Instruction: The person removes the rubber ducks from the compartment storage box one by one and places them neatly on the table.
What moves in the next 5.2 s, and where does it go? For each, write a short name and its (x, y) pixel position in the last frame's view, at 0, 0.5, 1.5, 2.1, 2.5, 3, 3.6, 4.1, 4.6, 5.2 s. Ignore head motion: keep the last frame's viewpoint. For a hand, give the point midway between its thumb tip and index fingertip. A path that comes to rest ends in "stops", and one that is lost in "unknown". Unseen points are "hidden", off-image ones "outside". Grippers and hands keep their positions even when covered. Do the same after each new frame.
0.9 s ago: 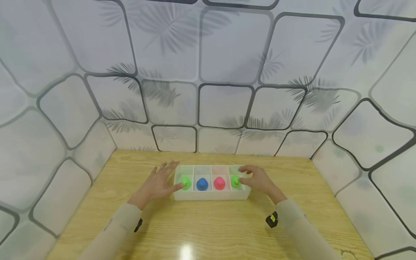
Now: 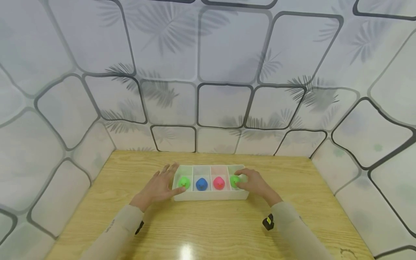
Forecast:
green rubber duck: (235, 181) (236, 181) (235, 181) (236, 177) (240, 170) (246, 169) (254, 169) (265, 171) (267, 176) (266, 182)
right hand: (235, 179) (235, 180) (235, 180) (236, 175) (239, 168) (245, 167) (254, 167) (264, 169) (267, 174) (266, 179)

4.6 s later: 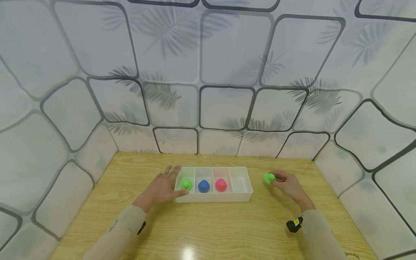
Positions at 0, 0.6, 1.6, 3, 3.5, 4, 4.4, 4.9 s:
right hand: (269, 176) (268, 181) (267, 183) (252, 170) (240, 171) (233, 173) (228, 176) (224, 179)

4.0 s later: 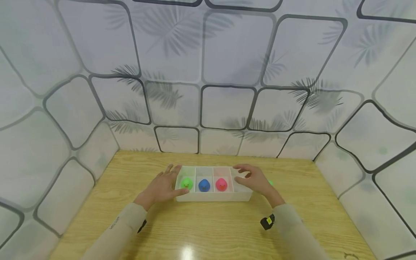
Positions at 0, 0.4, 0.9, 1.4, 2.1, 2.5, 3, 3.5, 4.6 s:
pink rubber duck: (222, 185) (222, 185) (222, 185) (222, 185) (221, 184) (221, 184) (222, 180) (225, 174) (241, 169)
right hand: (234, 172) (229, 175) (225, 178) (223, 182) (220, 183) (220, 185) (221, 181) (224, 174) (239, 169)

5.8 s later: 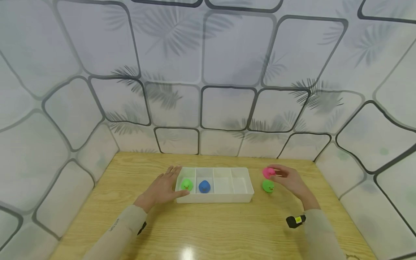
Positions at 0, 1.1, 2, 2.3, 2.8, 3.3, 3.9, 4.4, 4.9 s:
pink rubber duck: (268, 173) (283, 182) (280, 186) stops
right hand: (268, 171) (283, 181) (280, 184) (280, 184) (280, 183) (279, 174) (259, 169) (242, 170) (227, 174)

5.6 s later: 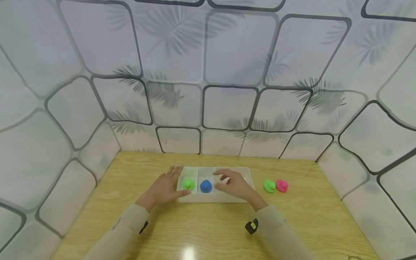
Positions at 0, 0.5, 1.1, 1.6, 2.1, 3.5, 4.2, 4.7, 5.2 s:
blue rubber duck: (206, 186) (206, 186) (206, 186) (206, 186) (206, 186) (209, 178) (216, 174) (220, 173) (229, 170)
right hand: (214, 179) (209, 182) (206, 183) (204, 184) (203, 185) (206, 179) (213, 174) (217, 173) (227, 170)

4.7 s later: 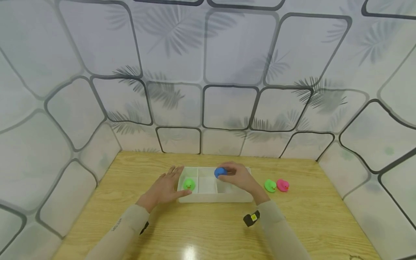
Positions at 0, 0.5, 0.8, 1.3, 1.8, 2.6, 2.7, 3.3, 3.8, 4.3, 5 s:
blue rubber duck: (220, 173) (230, 170) (236, 169) (250, 169) (266, 170) (287, 175) (289, 176) (296, 181) (296, 185) stops
right hand: (218, 173) (227, 170) (233, 169) (249, 169) (265, 170) (286, 174) (288, 175) (296, 178) (296, 183) stops

